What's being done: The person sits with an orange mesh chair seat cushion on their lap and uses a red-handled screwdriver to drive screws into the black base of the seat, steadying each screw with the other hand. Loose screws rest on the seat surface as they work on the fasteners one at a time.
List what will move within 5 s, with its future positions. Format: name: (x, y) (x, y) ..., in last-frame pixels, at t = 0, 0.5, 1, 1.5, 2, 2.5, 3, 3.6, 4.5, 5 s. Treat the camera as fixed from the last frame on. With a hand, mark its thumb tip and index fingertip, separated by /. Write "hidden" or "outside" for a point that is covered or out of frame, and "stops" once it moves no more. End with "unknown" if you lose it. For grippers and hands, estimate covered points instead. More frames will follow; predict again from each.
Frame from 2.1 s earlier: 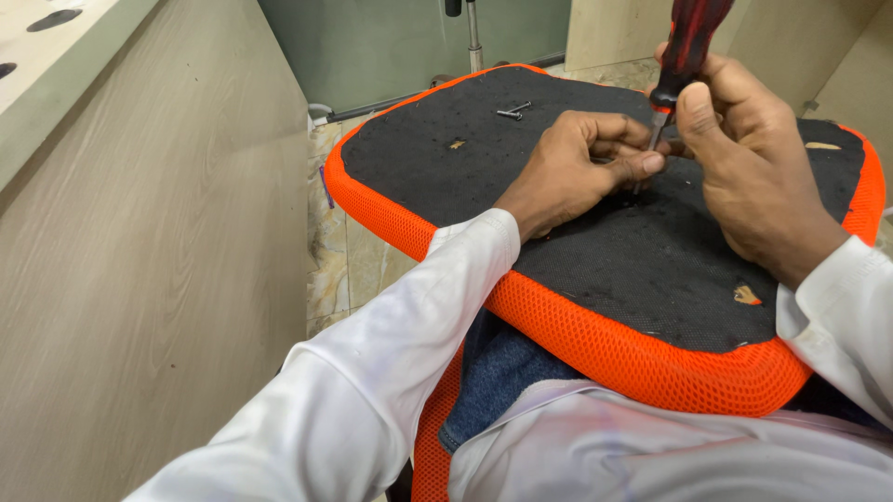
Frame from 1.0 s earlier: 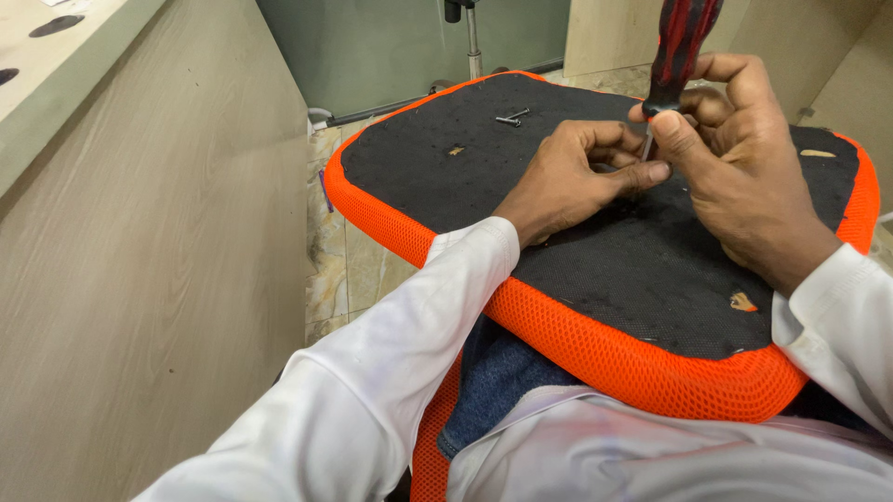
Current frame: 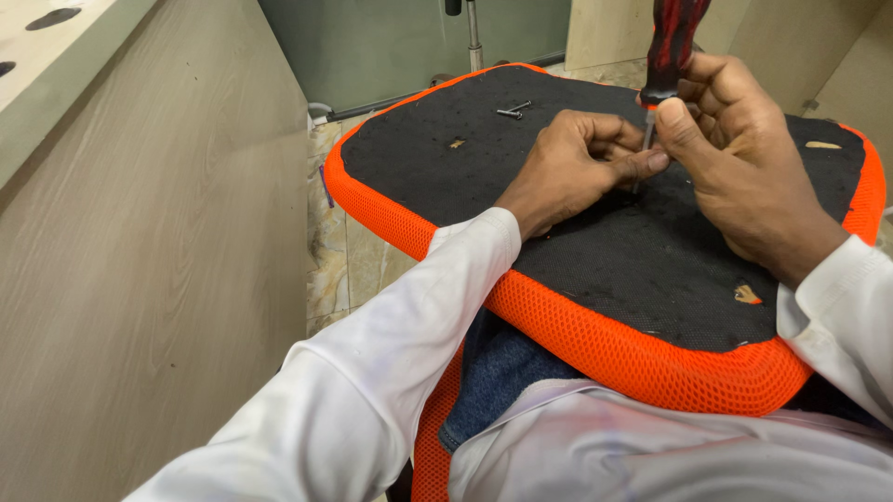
red-handled screwdriver: (664, 67) (677, 64) (683, 61) (682, 62) (652, 65) (670, 67) (679, 63) (693, 60) (674, 66) (680, 67)
left hand: (665, 162)/(655, 157) (664, 159)/(665, 145) (663, 172)/(644, 168) (664, 174)/(637, 169) (668, 163)/(650, 166) (665, 162)/(664, 152) (663, 167)/(651, 164) (660, 169)/(648, 161) (665, 159)/(658, 150) (668, 156)/(668, 146)
right hand: (669, 110)/(662, 67) (676, 96)/(685, 57) (668, 107)/(706, 49) (664, 117)/(692, 37) (657, 115)/(663, 44) (676, 105)/(661, 49) (669, 107)/(675, 31) (661, 103)/(670, 34) (673, 103)/(667, 38) (675, 94)/(660, 41)

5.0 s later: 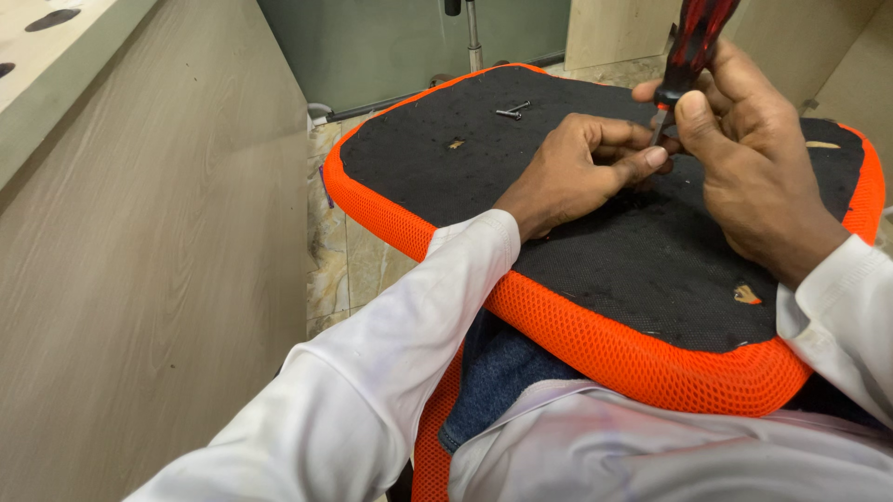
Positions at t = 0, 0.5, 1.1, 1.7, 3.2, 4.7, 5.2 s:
left hand: (668, 156)/(668, 146) (666, 169)/(650, 167) (663, 177)/(635, 176) (663, 171)/(649, 162) (669, 172)/(648, 173) (668, 174)/(639, 178) (664, 174)/(648, 172)
right hand: (676, 94)/(661, 41) (659, 101)/(711, 41) (651, 114)/(676, 40) (663, 113)/(718, 31) (658, 103)/(713, 44) (658, 114)/(679, 40) (658, 114)/(714, 45)

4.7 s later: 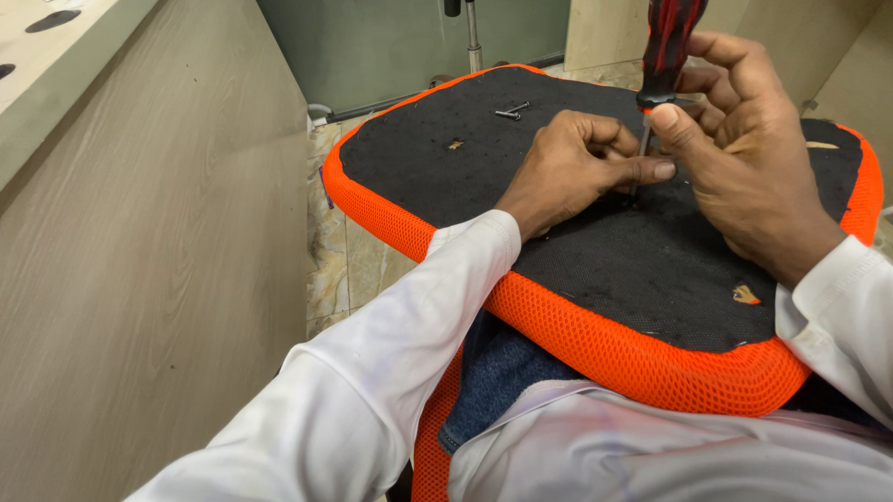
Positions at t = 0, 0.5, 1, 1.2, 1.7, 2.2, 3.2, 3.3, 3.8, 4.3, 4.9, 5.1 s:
red-handled screwdriver: (663, 67) (675, 62) (667, 61) (696, 66) (664, 68) (679, 67) (669, 61) (674, 61) (658, 65) (662, 67) (670, 67) (660, 64)
left hand: (666, 174)/(637, 178) (662, 174)/(646, 172) (660, 164)/(657, 157) (665, 175)/(647, 174) (662, 168)/(658, 160) (664, 158)/(671, 147) (658, 166)/(644, 168) (660, 172)/(638, 174) (660, 159)/(654, 162) (667, 165)/(655, 166) (662, 173)/(645, 177) (665, 159)/(658, 166)
right hand: (655, 115)/(676, 41) (655, 115)/(711, 46) (666, 110)/(666, 50) (654, 111)/(713, 51) (662, 105)/(652, 62) (680, 105)/(717, 51) (649, 125)/(649, 64) (647, 123)/(662, 52) (656, 106)/(656, 45) (664, 116)/(670, 52) (662, 105)/(674, 50) (674, 107)/(658, 66)

